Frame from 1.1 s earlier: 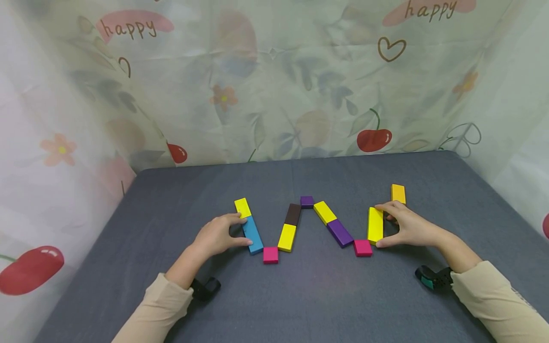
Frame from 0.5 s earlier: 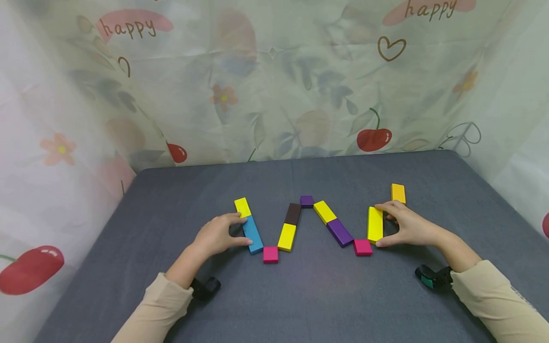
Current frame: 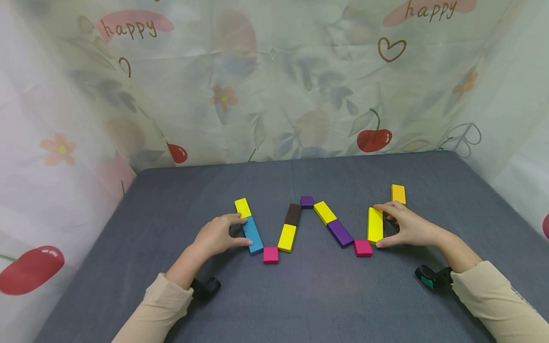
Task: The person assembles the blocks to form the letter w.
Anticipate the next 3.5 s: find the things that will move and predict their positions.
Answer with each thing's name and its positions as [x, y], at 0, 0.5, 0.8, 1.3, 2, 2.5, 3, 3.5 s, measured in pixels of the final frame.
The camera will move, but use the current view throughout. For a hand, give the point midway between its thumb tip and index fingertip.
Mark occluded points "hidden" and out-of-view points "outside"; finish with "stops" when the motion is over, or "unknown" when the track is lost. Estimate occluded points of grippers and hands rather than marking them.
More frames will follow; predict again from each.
right hand: [371, 223] [381, 207] [391, 197] [392, 195] [395, 193] [394, 194] [393, 192] [386, 192]

